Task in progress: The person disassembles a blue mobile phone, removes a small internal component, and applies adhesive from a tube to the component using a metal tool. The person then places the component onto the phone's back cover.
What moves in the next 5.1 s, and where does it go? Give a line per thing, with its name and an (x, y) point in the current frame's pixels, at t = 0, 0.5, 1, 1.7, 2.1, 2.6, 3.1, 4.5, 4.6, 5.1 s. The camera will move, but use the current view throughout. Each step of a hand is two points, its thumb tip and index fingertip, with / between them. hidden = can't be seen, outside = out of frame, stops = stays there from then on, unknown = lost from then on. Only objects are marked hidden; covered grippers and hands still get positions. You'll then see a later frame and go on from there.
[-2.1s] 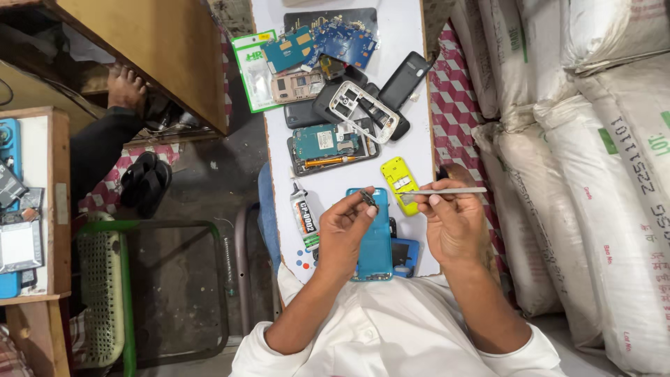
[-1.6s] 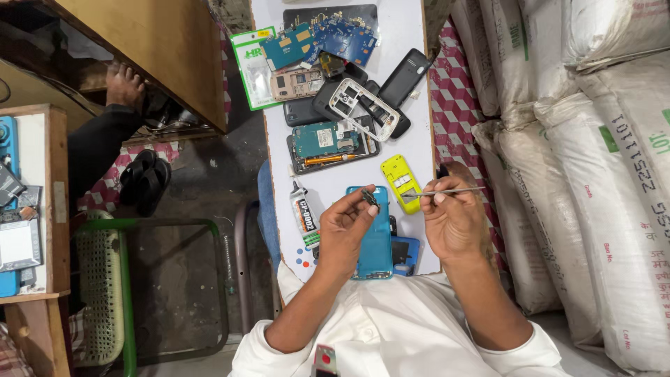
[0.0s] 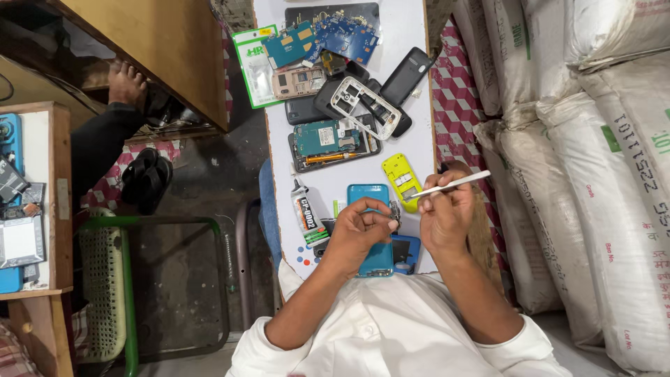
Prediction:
metal tweezers: (449, 185) (430, 211) (414, 226) (419, 227) (422, 219) (449, 216) (419, 221) (426, 215) stops
small black phone component: (395, 212) (382, 200) (378, 196) (382, 198) (383, 198) (386, 201) (385, 202) (373, 193) stops
left hand: (393, 226)/(390, 214) (382, 209)/(377, 196) (382, 207)/(379, 197) (378, 210)/(378, 201) (380, 211)/(381, 202) (384, 213)/(386, 200) (387, 215)/(387, 203) (375, 202)/(374, 195) (375, 203)/(375, 196) (378, 209)/(376, 197)
right hand: (434, 189)/(445, 181) (415, 209)/(426, 207) (400, 213)/(410, 218) (403, 215)/(413, 217) (409, 214)/(419, 213) (428, 199)/(440, 202) (404, 212)/(412, 212) (423, 216)/(426, 209) (423, 212)/(424, 206) (421, 208)/(422, 206)

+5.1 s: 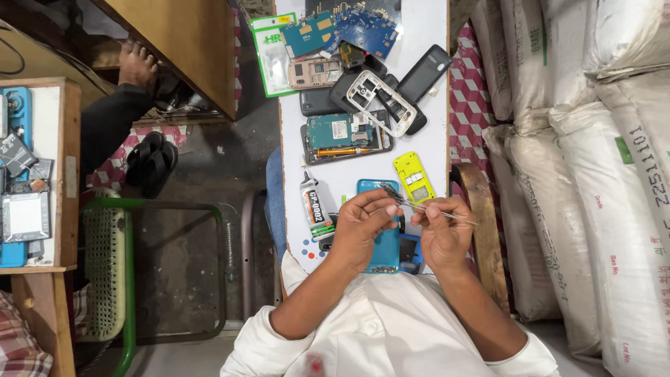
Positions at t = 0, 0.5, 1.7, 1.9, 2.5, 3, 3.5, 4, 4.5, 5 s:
metal tweezers: (440, 214) (430, 219) (431, 224) (431, 221) (431, 242) (428, 221) (455, 213) (429, 233) (417, 243) (408, 222)
small black phone component: (389, 192) (381, 191) (371, 185) (375, 188) (366, 186) (379, 195) stops
left hand: (390, 207)/(389, 195) (379, 195)/(381, 194) (367, 188)/(370, 188) (372, 191)/(374, 192) (367, 190)/(368, 191) (377, 201)/(377, 199) (371, 198)/(374, 195) (373, 198)/(377, 197) (369, 193)/(371, 194) (376, 196)/(379, 197)
right hand: (434, 209)/(435, 208) (424, 218)/(429, 213) (427, 226)/(435, 220) (425, 223)/(436, 218) (427, 239)/(433, 235) (424, 221)/(435, 217) (447, 210)/(455, 208) (416, 227)/(428, 229) (402, 227)/(409, 233) (401, 218)/(406, 226)

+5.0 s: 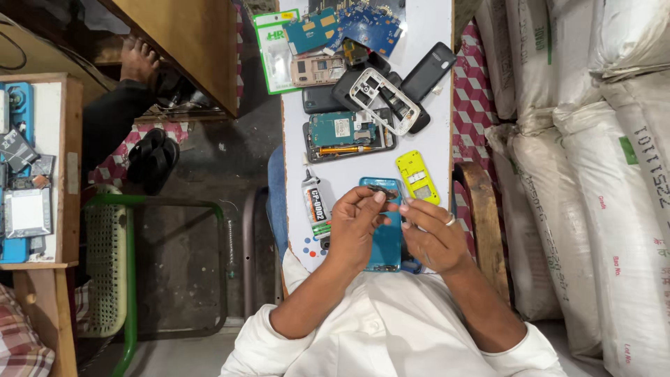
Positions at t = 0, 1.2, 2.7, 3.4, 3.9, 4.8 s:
metal tweezers: (411, 222) (409, 220) (418, 190) (351, 175) (342, 185) (359, 179)
small black phone component: (381, 192) (370, 189) (349, 192) (335, 204) (349, 216) (381, 193)
left hand: (379, 196)/(382, 196) (368, 193)/(370, 192) (347, 198)/(350, 196) (329, 209)/(327, 201) (347, 219)/(344, 218) (356, 210)/(354, 208)
right hand: (405, 218)/(409, 226) (396, 220)/(402, 222) (417, 189)/(406, 175) (377, 177)/(372, 174) (362, 180)/(362, 174) (391, 203)/(390, 205)

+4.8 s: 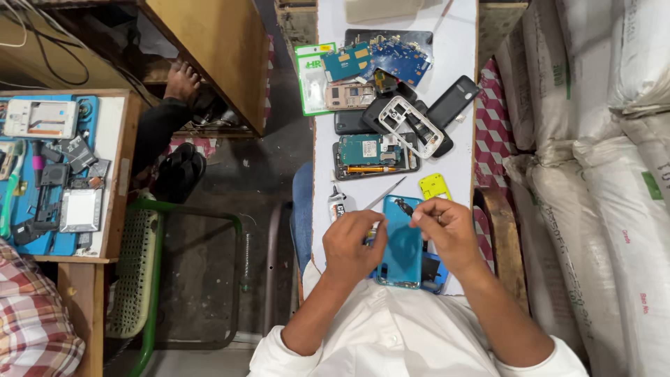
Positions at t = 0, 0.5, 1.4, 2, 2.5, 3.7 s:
small black phone component: (405, 207) (407, 224) (414, 210) (415, 209) (414, 206) (409, 205)
teal phone back cover: (401, 242) (401, 242) (402, 239) (416, 251) (417, 248) (409, 252)
left hand: (384, 221)/(382, 218) (404, 231)/(394, 223) (392, 219)/(384, 197) (401, 230)/(401, 196) (403, 228)/(401, 194) (398, 218)/(400, 194)
right hand: (415, 217)/(413, 219) (422, 231)/(426, 230) (428, 215)/(431, 213) (428, 210)/(431, 206) (428, 207)/(431, 206) (422, 209)/(429, 206)

